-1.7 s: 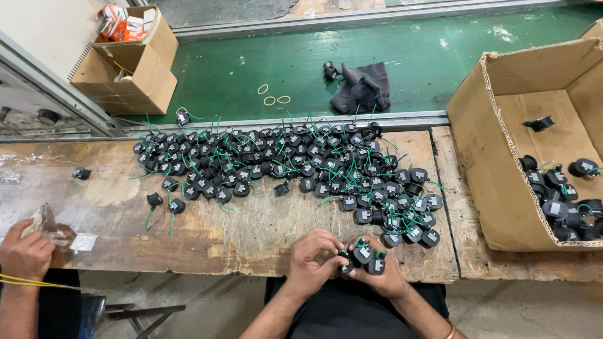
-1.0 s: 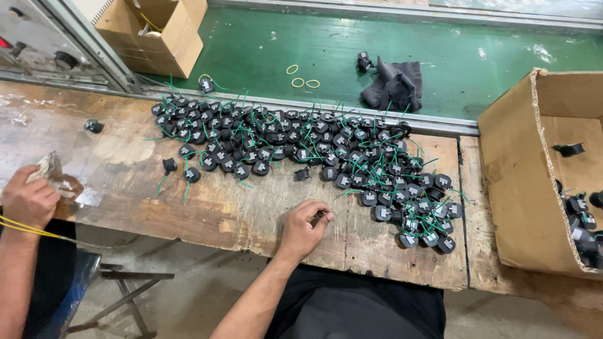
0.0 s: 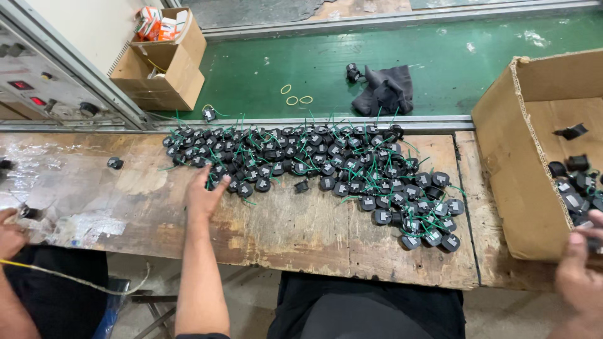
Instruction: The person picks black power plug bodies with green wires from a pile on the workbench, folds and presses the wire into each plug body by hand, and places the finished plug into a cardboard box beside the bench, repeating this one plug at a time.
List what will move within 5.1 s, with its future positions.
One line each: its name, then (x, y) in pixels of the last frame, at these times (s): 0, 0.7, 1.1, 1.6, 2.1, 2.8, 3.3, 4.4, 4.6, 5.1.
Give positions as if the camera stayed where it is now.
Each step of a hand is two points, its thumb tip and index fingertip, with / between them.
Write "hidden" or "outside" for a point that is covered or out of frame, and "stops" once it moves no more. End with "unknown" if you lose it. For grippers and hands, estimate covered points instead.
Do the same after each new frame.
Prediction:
pile of black plugs with green wires: (320, 168) (328, 168) (360, 173) (401, 173) (398, 176) (392, 184) (391, 186) (379, 184) (380, 189) (380, 189)
black plug with green wire: (209, 114) (209, 114) (209, 114) (209, 114) (209, 114) (209, 114) (209, 114) (209, 114) (209, 114) (228, 150)
black plug with green wire: (115, 163) (115, 163) (115, 163) (115, 163) (115, 163) (115, 163) (122, 179) hidden hidden hidden
left hand: (235, 173)/(210, 156) (316, 195)/(286, 175) (365, 190)/(335, 165) (393, 185)/(367, 152) (263, 127)/(244, 113) (305, 189)/(303, 165) (161, 143)/(129, 142) (290, 162)/(271, 138) (229, 125)/(210, 111) (227, 119)/(221, 111)

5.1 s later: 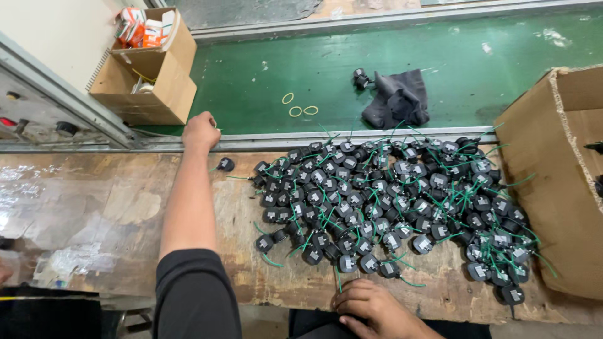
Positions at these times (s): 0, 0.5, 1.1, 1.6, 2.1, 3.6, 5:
black plug with green wire: (224, 166) (247, 201) hidden hidden hidden hidden hidden
black plug with green wire: (226, 165) (253, 192) hidden hidden hidden hidden hidden
black plug with green wire: hidden hidden hidden hidden (353, 253) (369, 281) (372, 284)
left hand: (221, 127)/(215, 118) (257, 192)/(253, 181) (258, 239)/(248, 226) (306, 217)/(299, 205) (335, 253)/(341, 252) (309, 212)/(311, 203) (340, 248)/(328, 242)
right hand: (344, 322)/(339, 313) (338, 324)/(336, 314) (346, 305)/(344, 301) (359, 305)/(354, 299) (362, 292)/(358, 256) (358, 291)/(352, 266) (360, 289)/(366, 273)

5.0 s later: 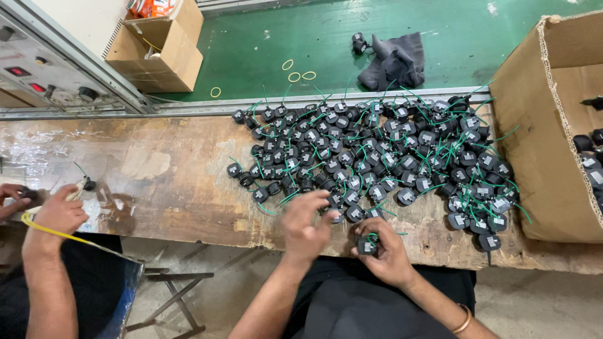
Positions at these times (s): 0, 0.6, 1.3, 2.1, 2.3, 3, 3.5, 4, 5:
black plug with green wire: (367, 246) (368, 249) (370, 247) (363, 252) (360, 251) (364, 256) stops
left hand: (335, 208)/(324, 203) (308, 179)/(311, 173) (314, 185)/(320, 179) (366, 232)/(372, 229) (357, 230)/(364, 227) (364, 256)/(354, 249) (360, 242)/(360, 234) (335, 215)/(333, 209) (344, 223)/(343, 219)
right hand: (356, 251)/(362, 235) (354, 256)/(348, 244) (356, 250)/(352, 242) (356, 259)/(355, 233) (353, 268)/(353, 237) (349, 268)/(351, 236) (352, 268)/(353, 243) (351, 272)/(353, 251) (351, 272)/(351, 252)

